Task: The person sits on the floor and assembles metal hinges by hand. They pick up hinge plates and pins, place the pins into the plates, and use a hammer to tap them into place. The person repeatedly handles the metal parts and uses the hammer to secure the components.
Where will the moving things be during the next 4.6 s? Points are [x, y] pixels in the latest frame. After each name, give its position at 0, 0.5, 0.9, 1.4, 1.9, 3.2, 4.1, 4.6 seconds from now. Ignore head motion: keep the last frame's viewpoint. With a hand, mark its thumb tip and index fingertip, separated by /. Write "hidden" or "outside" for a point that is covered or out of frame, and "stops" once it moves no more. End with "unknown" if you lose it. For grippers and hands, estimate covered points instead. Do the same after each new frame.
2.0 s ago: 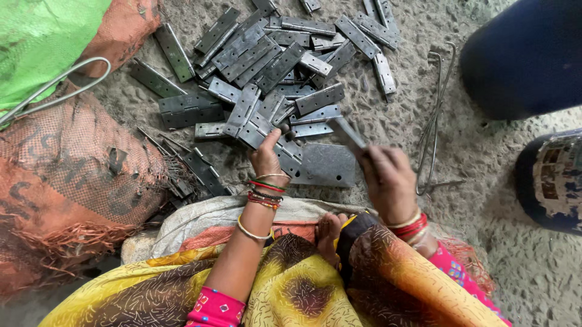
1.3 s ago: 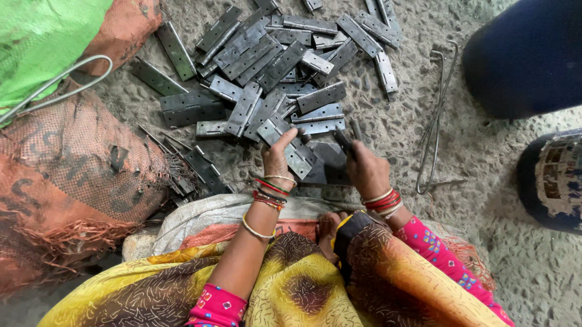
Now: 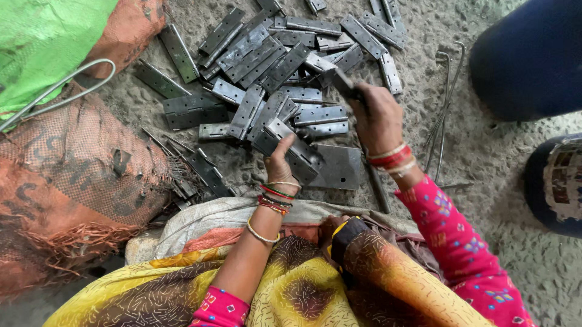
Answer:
steel rod hammer: [376, 182] [376, 182] [376, 182] [376, 182] [364, 159] [391, 152] [534, 147] [435, 138]
stack of steel hinges: [287, 153] [279, 151] [281, 147] [312, 156] [336, 159] [340, 158] stops
steel hinge: [342, 83] [334, 164] [336, 157] hidden hidden hidden hidden hidden
left hand: [291, 139]/[289, 135] [282, 133]/[275, 127] [282, 132]/[276, 125] [314, 150]/[311, 142] [350, 160]/[337, 140] [351, 162]/[341, 142] stops
right hand: [351, 104]/[357, 97] [343, 179]/[349, 160] [345, 175]/[349, 168] [348, 148]/[358, 147] [371, 190]/[383, 183] [389, 198]/[386, 187] [446, 207]/[428, 201] [423, 197]/[407, 198]

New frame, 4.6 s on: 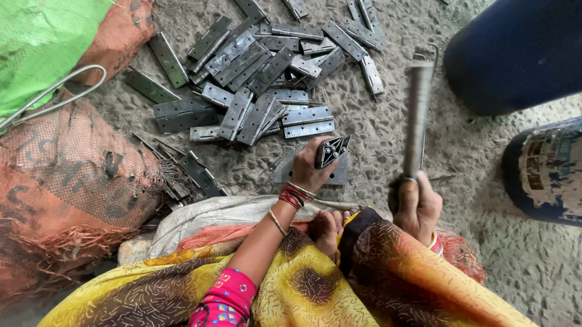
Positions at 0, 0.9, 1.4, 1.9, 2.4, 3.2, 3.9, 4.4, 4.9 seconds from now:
steel rod hammer: [416, 127] [348, 143] [369, 134] stops
stack of steel hinges: [332, 151] [329, 154] [307, 152] [365, 144] hidden hidden hidden hidden hidden
steel hinge: hidden hidden hidden hidden hidden [250, 115] [267, 108] [301, 150] [301, 149]
left hand: [338, 155]/[331, 137] [336, 156]/[328, 138] [314, 143]/[310, 137] [332, 137]/[346, 134] [329, 134]/[334, 127] [216, 150]/[216, 145] [228, 141]/[227, 139] [232, 141]/[229, 141] [258, 143]/[258, 140]
right hand: [407, 183]/[393, 185] [365, 182]/[362, 188] [375, 173]/[378, 164] [385, 156]/[370, 144] outside [271, 121]/[255, 103] [281, 113]/[282, 109] [309, 163]/[311, 148] [307, 159]/[311, 148]

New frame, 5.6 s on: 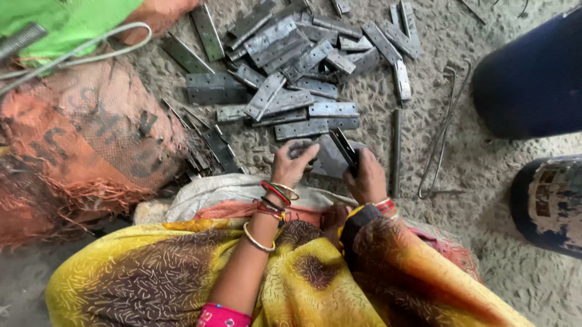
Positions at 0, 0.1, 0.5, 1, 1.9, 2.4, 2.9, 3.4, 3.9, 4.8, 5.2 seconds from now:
steel hinge: [344, 150] [327, 157] [320, 154] [278, 151] [274, 149] [280, 145] [283, 148] [284, 149] hidden hidden hidden
steel hinge: [291, 100] [291, 100] [291, 100] [291, 100] [346, 125] [348, 135] [313, 141] [311, 138] hidden hidden hidden
steel hinge: [266, 96] [266, 96] [266, 96] [266, 96] [266, 96] [266, 96] [266, 96] [266, 96] [279, 103] [338, 146] [332, 153]
left hand: [315, 150]/[309, 145] [324, 152]/[315, 148] [315, 148]/[312, 147] [281, 136]/[280, 141] [277, 136]/[273, 145] [290, 137]/[288, 135] [299, 139]/[297, 135] [293, 133]/[293, 131] [293, 142]/[289, 134] [282, 139]/[274, 137] [295, 141]/[293, 138]
right hand: [347, 173]/[356, 156] [336, 175]/[343, 155] [338, 155]/[332, 158] [302, 109]/[314, 106] [352, 137]/[351, 125] [350, 150]/[356, 143] [316, 142]/[320, 139] [316, 141]/[322, 138] [288, 113]/[283, 90] [345, 164]/[351, 141] [341, 166]/[352, 148]

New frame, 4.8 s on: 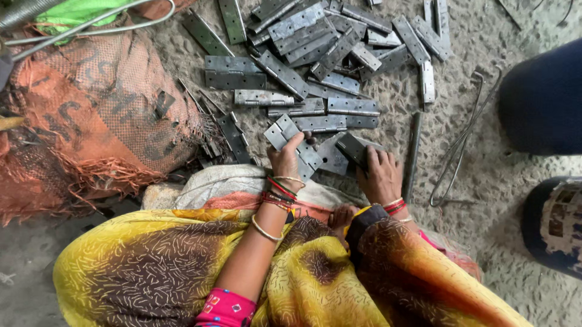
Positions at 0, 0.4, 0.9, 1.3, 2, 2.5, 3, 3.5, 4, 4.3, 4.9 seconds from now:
steel hinge: [355, 151] [348, 157] [338, 156] [333, 151] hidden hidden hidden hidden hidden hidden hidden
steel hinge: [320, 124] [320, 124] [320, 124] [320, 124] [320, 124] [325, 137] [350, 138] [347, 151] hidden hidden hidden
steel hinge: [264, 97] [264, 97] [264, 97] [264, 97] [264, 97] [264, 97] [264, 97] [264, 97] [264, 97] [258, 102] [268, 79]
stack of steel hinges: [293, 146] [302, 153] [309, 151] [303, 147] [308, 153] [295, 149] [293, 149] [294, 150] [303, 151] [290, 154] [291, 155]
left hand: [298, 138]/[290, 135] [312, 142]/[309, 138] [332, 153]/[326, 141] [324, 146]/[312, 138] [317, 144]/[313, 138] [306, 141]/[297, 136] [302, 142]/[289, 139] [302, 141]/[287, 141] [309, 143]/[306, 135] [289, 142]/[283, 135] [292, 143]/[282, 138]
right hand: [359, 169]/[367, 146] [355, 170]/[368, 153] [339, 178]/[342, 161] [331, 164]/[352, 160] [339, 128]/[343, 122] [328, 136]/[327, 128] [365, 149]/[369, 134] [352, 167]/[357, 158] [333, 125]/[342, 116] [278, 112]/[274, 93] [293, 102]/[299, 96]

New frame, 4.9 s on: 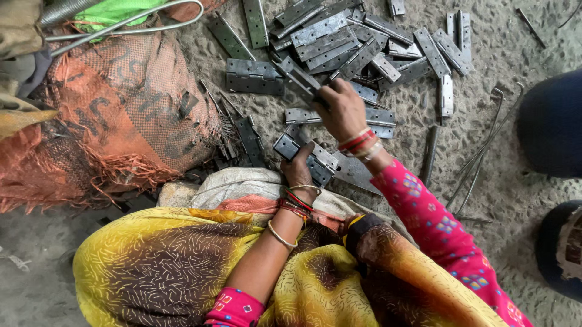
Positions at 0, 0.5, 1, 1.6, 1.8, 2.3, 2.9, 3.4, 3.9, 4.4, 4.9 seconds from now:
steel rod hammer: [430, 156] [430, 156] [430, 156] [430, 156] [430, 156] [430, 156] [456, 168] [536, 176] outside outside [535, 162]
steel hinge: [300, 80] [367, 145] [359, 178] [405, 161] [395, 153] hidden hidden hidden hidden hidden hidden
stack of steel hinges: [306, 156] [302, 147] [294, 147] [307, 150] [319, 152] [341, 165] [401, 166] [398, 164] [402, 164] [399, 162] [397, 158]
left hand: [309, 144]/[298, 138] [306, 142]/[296, 139] [299, 137]/[290, 136] [310, 140]/[304, 135] [324, 142]/[320, 138] [350, 160]/[345, 152] [399, 175]/[397, 152] [397, 173]/[397, 149] [394, 173]/[401, 153] [397, 169]/[400, 151] [393, 168]/[398, 151]
right hand: [314, 103]/[321, 97] [368, 170]/[374, 160] [366, 183]/[372, 176] [413, 163]/[421, 163] [396, 156]/[404, 155] [365, 161]/[374, 166] [418, 191]/[429, 195] outside outside/[548, 237] [519, 227]/[492, 224] [474, 220]/[456, 223]

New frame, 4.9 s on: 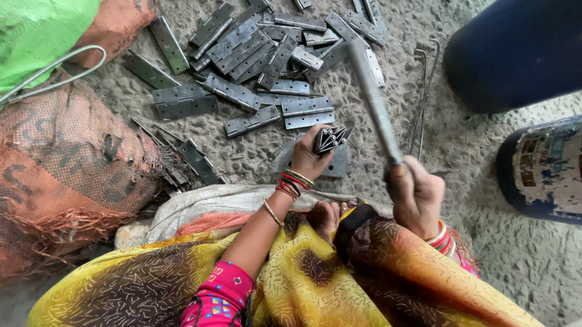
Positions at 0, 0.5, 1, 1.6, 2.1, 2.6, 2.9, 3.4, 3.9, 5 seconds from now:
steel rod hammer: [376, 109] [386, 112] [396, 107] [428, 102] [365, 147] [359, 167] stops
stack of steel hinges: [332, 140] [331, 140] [330, 137] [330, 143] [325, 143] [320, 143] [391, 110] hidden hidden hidden
steel hinge: [253, 121] [253, 121] [253, 121] [253, 121] [253, 121] [253, 121] [253, 121] [253, 121] hidden [241, 128]
left hand: [332, 150]/[330, 133] [330, 151]/[326, 131] [332, 151]/[326, 131] [331, 152]/[326, 130] [331, 154]/[325, 134] [322, 150]/[324, 145] [316, 122]/[330, 117] [312, 125]/[319, 119] [258, 107]/[259, 100] [224, 102]/[240, 99]
right hand: [397, 174]/[389, 182] [398, 165]/[389, 179] [409, 170]/[396, 181] [408, 166]/[395, 177] [376, 170]/[383, 175] [329, 171]/[324, 162] [412, 136]/[393, 124] outside [351, 106]/[359, 95] [276, 86]/[282, 83]

